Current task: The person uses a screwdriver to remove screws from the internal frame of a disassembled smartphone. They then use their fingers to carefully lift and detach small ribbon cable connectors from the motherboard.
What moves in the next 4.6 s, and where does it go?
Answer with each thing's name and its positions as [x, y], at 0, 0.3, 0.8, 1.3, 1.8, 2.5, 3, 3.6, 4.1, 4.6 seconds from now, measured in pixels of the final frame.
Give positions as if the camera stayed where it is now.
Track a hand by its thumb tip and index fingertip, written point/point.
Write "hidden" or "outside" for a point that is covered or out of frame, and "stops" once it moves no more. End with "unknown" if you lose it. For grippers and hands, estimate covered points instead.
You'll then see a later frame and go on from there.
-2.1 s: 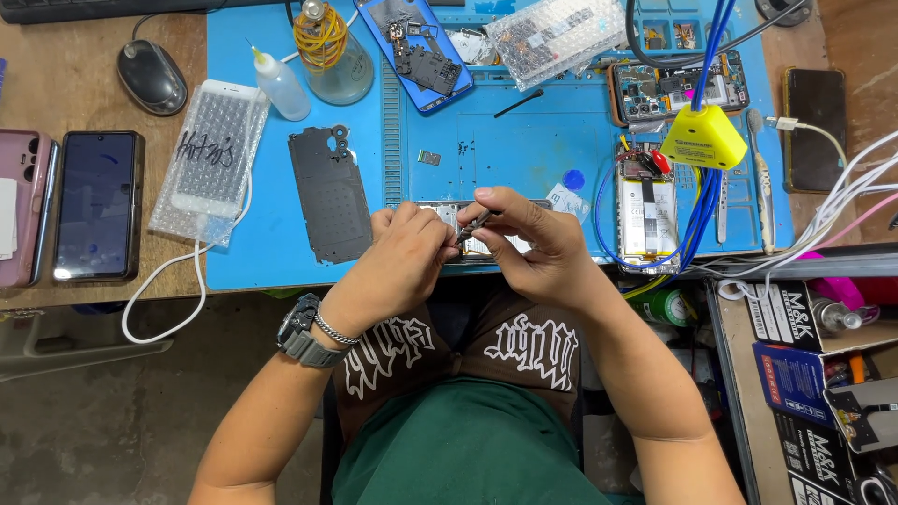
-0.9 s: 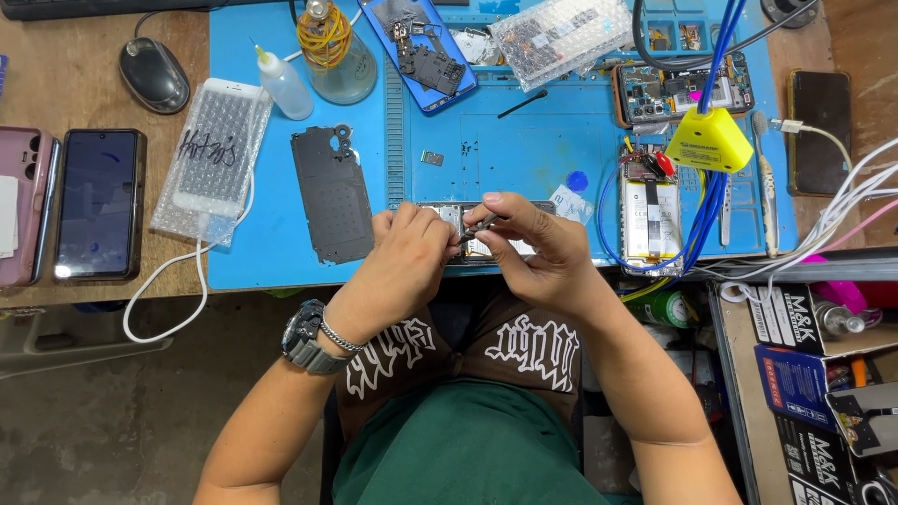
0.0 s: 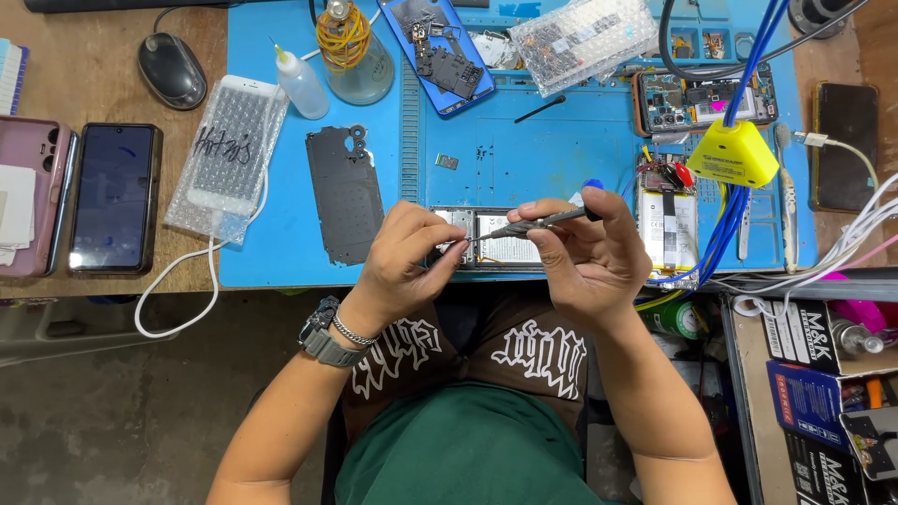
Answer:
black precision screwdriver: [539, 223] [541, 224] [542, 225] [556, 221] [505, 248] [496, 242] [549, 208] [544, 228] [538, 226] [490, 236]
left hand: [463, 241]/[466, 234] [469, 246]/[464, 234] [467, 241]/[470, 238] [468, 245]/[470, 245] [469, 254]/[471, 264] [469, 258]/[466, 274] [473, 250]/[479, 257] [489, 251]/[488, 248] [490, 252]/[489, 248] [462, 284]/[472, 264]
right hand: [537, 238]/[590, 188] [536, 240]/[592, 190] [534, 240]/[592, 191] [546, 233]/[620, 176] [490, 256]/[499, 267] [494, 252]/[499, 265] [548, 211]/[529, 178] [540, 236]/[588, 195] [528, 233]/[569, 187] [484, 237]/[498, 196]

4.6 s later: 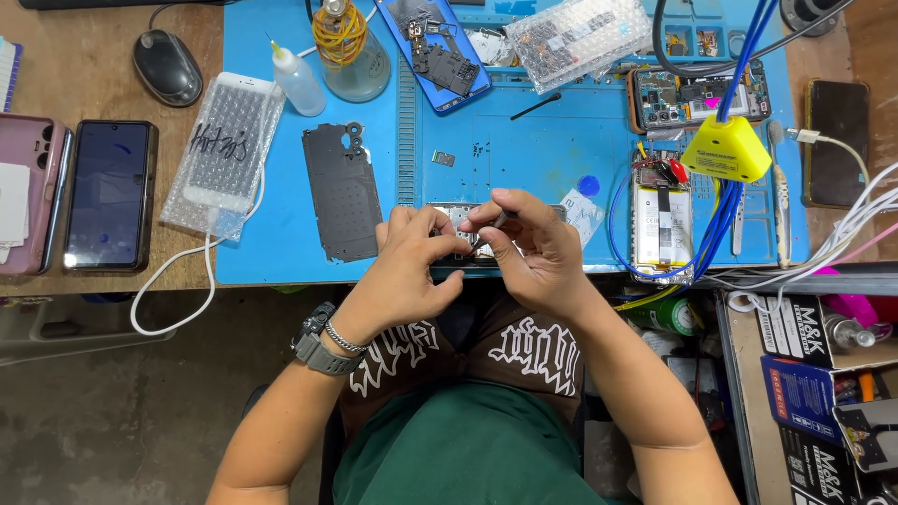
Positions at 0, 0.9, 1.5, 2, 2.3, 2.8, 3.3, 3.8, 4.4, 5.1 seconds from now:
black precision screwdriver: [487, 231] [482, 246] [474, 246] [474, 239] [483, 228] [472, 241] [465, 243] hidden hidden [462, 238]
left hand: [459, 280]/[469, 259] [445, 226]/[453, 214] [459, 183]/[460, 186] [433, 203]/[423, 206] [446, 257]/[437, 255] [446, 263]/[439, 262] [452, 291]/[448, 266] [453, 209]/[453, 199] [474, 162]/[470, 167] [431, 262]/[433, 251]
right hand: [481, 232]/[494, 190] [486, 253]/[483, 227] [481, 254]/[474, 232] [481, 242]/[467, 208] [488, 237]/[503, 184] [478, 248]/[479, 205] [471, 250]/[458, 211] [476, 274]/[454, 258] [464, 267]/[444, 248] [466, 246]/[478, 195]

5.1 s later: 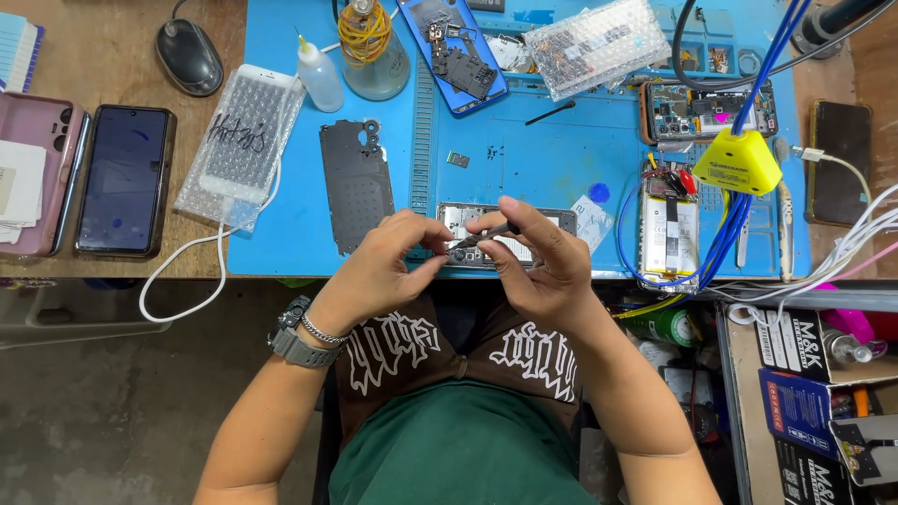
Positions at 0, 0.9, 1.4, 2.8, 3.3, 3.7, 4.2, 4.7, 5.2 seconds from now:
black precision screwdriver: [481, 236] [461, 179] [455, 176] [446, 187] [442, 184] [532, 146] [591, 146] [582, 149] [521, 159]
left hand: [445, 260]/[449, 248] [431, 213]/[449, 191] [424, 214]/[446, 193] [438, 223]/[441, 209] [438, 223]/[440, 208] [443, 210]/[444, 200] [496, 144]/[497, 144] [508, 172]/[504, 175] [469, 195]/[469, 186]
right hand: [483, 244]/[501, 194] [467, 181]/[468, 135] [456, 179]/[448, 134] [444, 180]/[428, 153] [441, 185]/[414, 153] [528, 145]/[554, 98] [585, 154]/[603, 111] [579, 154]/[633, 99] [519, 168]/[563, 102]

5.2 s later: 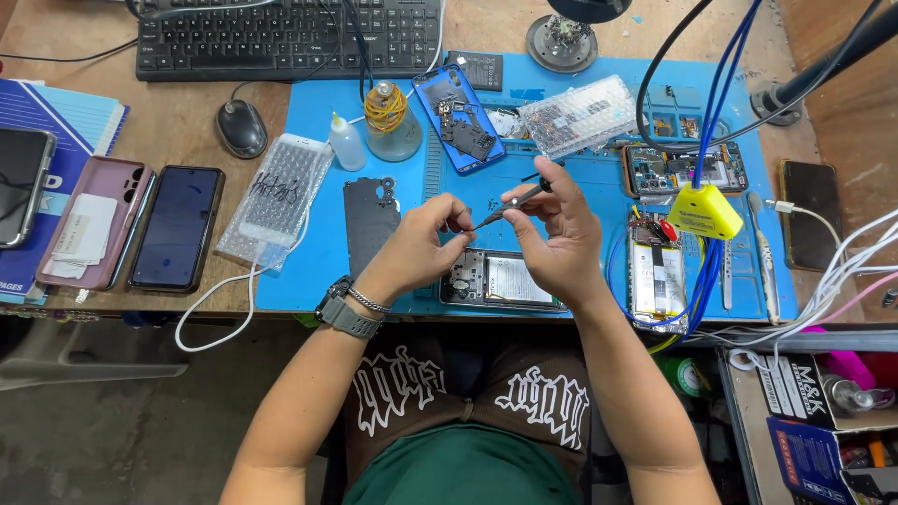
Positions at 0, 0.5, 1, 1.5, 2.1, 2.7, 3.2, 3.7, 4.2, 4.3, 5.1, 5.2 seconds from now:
black precision screwdriver: [511, 205] [480, 206] [472, 214] [473, 224] [477, 226] [471, 220] [478, 223] [477, 226] [472, 237] [471, 237] [454, 247] [461, 241]
left hand: [469, 237]/[468, 229] [439, 240]/[457, 225] [438, 250]/[460, 236] [462, 221]/[465, 219] [498, 232]/[493, 228] [447, 217]/[455, 207] [444, 257]/[452, 233] [449, 260]/[453, 233] [437, 254]/[447, 237] [432, 261]/[444, 243] [444, 276]/[446, 268] [444, 276]/[449, 269]
right hand: [510, 212]/[543, 159] [481, 212]/[489, 160] [470, 222]/[468, 177] [473, 220]/[468, 194] [473, 231]/[468, 207] [467, 227]/[459, 192] [479, 229]/[493, 179] [476, 234]/[486, 187] [472, 241]/[468, 201] [470, 241]/[464, 203] [453, 247]/[431, 222] [461, 242]/[448, 216]

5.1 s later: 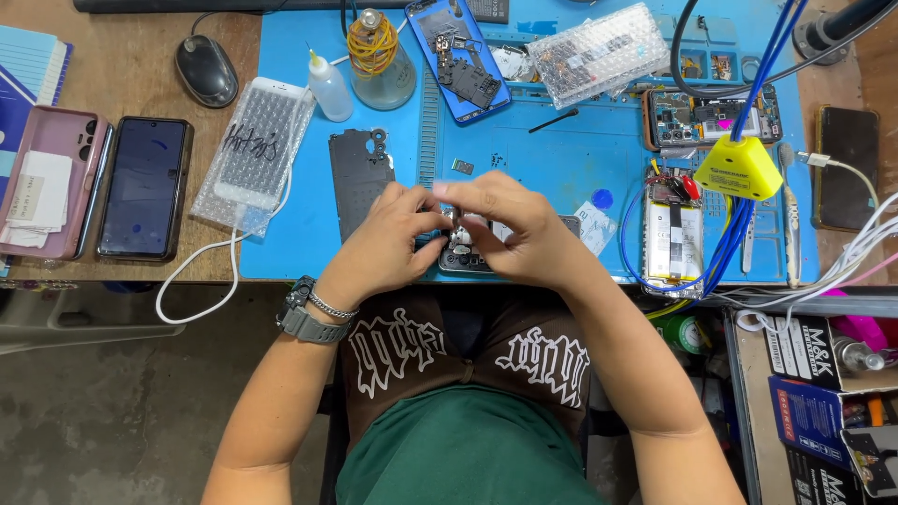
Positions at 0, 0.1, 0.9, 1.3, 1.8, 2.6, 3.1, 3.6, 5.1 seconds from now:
black precision screwdriver: [456, 215] [463, 207] [464, 208] [571, 157] [569, 154] [481, 231] [462, 247] [461, 242] hidden
left hand: [444, 243]/[446, 234] [444, 243]/[450, 234] [446, 238]/[448, 235] [480, 183]/[483, 183] [505, 159]/[502, 159] [445, 253]/[458, 227] [447, 276]/[456, 249] [437, 276]/[444, 251] [442, 269]/[447, 263]
right hand: [455, 214]/[429, 187] [463, 208]/[449, 178] [466, 213]/[451, 176] [571, 162]/[581, 116] [565, 163]/[573, 116] [480, 240]/[501, 188] [461, 251]/[458, 207] [459, 247]/[457, 201] [442, 265]/[430, 236]

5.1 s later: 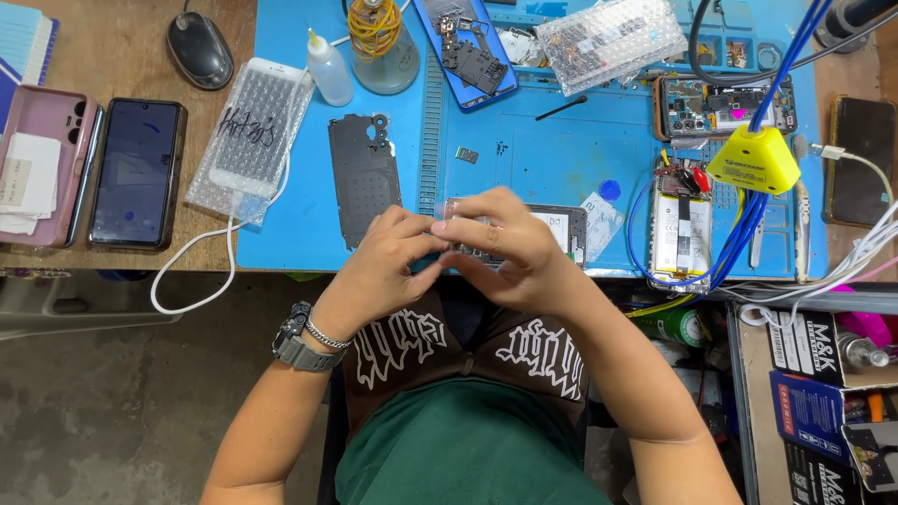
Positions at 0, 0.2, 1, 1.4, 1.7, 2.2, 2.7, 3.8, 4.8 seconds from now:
black precision screwdriver: hidden hidden [605, 155] [604, 159] [560, 186] [526, 196] [488, 230] [468, 238] [479, 242]
left hand: [445, 261]/[450, 254] [447, 265]/[448, 255] [505, 149]/[504, 145] [512, 157]/[514, 151] [497, 217]/[506, 195] [479, 224]/[488, 201] [451, 268]/[471, 237] [491, 177]/[492, 172] [500, 136]/[498, 135]
right hand: [446, 257]/[435, 227] [452, 252]/[430, 232] [597, 159]/[617, 117] [599, 158]/[629, 110] [559, 190]/[613, 133] [524, 203]/[566, 146] [481, 235]/[489, 185] [466, 245]/[459, 213] [479, 246]/[471, 210]

